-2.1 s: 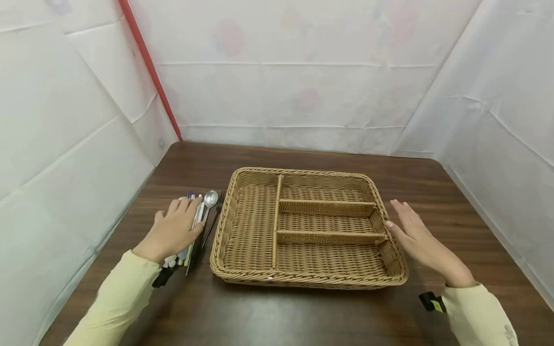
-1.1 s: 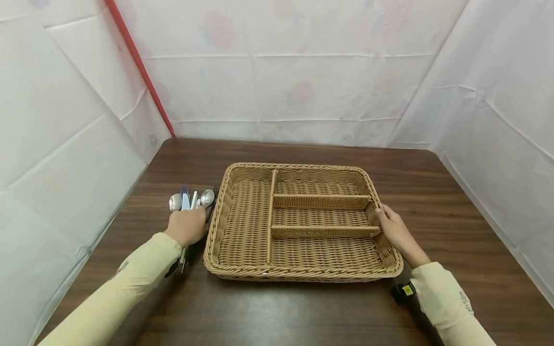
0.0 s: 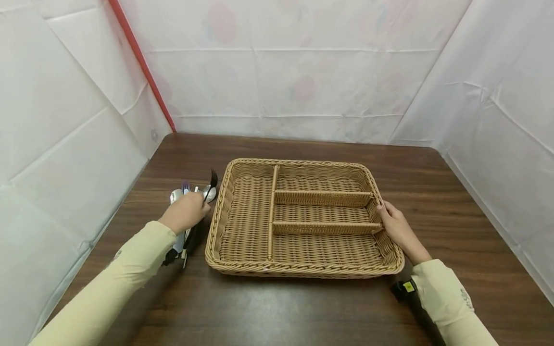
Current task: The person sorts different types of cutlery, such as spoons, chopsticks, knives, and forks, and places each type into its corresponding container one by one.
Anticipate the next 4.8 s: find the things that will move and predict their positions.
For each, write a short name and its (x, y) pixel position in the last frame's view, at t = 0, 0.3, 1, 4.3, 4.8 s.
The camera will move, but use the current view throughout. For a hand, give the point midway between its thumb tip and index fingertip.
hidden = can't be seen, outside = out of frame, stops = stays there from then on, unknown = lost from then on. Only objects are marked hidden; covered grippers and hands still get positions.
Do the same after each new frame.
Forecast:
black metal fork: (202, 204) (201, 190) (285, 202) (329, 251) (320, 251)
left hand: (193, 208) (194, 195) (260, 204) (318, 242) (251, 195)

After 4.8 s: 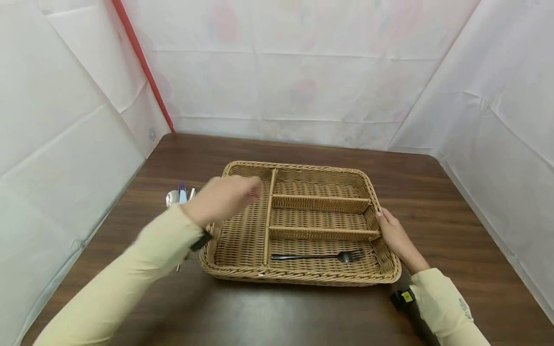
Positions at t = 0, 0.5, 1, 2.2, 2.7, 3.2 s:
spoon with pink bunny handle: (171, 202) (171, 202) (167, 229) (170, 211) (192, 188) hidden
left hand: (248, 199) (155, 220) (157, 231) (160, 215) (181, 193) unknown

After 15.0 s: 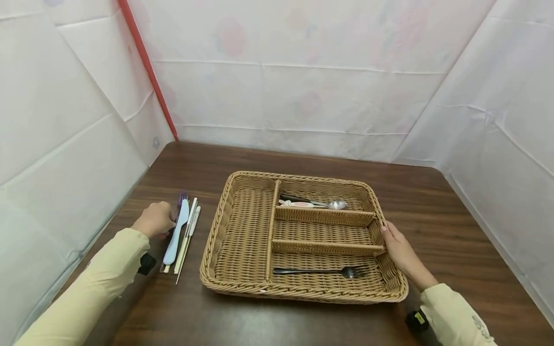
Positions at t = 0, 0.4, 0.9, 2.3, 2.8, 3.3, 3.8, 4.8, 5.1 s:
purple metal fork: (172, 233) (173, 232) (171, 227) (307, 234) (327, 263) (328, 276) (327, 279) (323, 276) (323, 276)
left hand: (159, 227) (162, 228) (159, 226) (294, 238) (317, 261) (320, 276) (321, 280) (171, 236) (172, 235)

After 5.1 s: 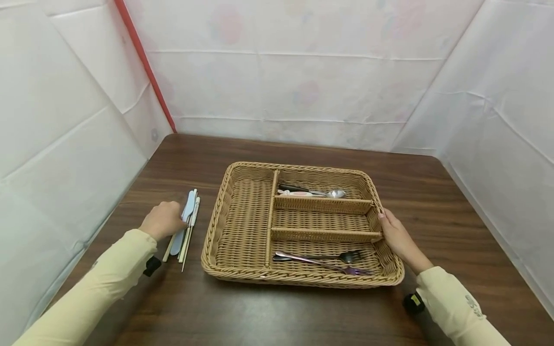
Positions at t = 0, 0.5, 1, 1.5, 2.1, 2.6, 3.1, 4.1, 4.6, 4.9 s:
light blue plastic knife: (183, 222) (185, 223) (179, 214) (200, 193) (230, 191) (243, 200) (247, 207) (251, 213) stops
left hand: (172, 226) (174, 227) (169, 220) (185, 200) (217, 197) (234, 203) (240, 206) (245, 212) (224, 195) (178, 201)

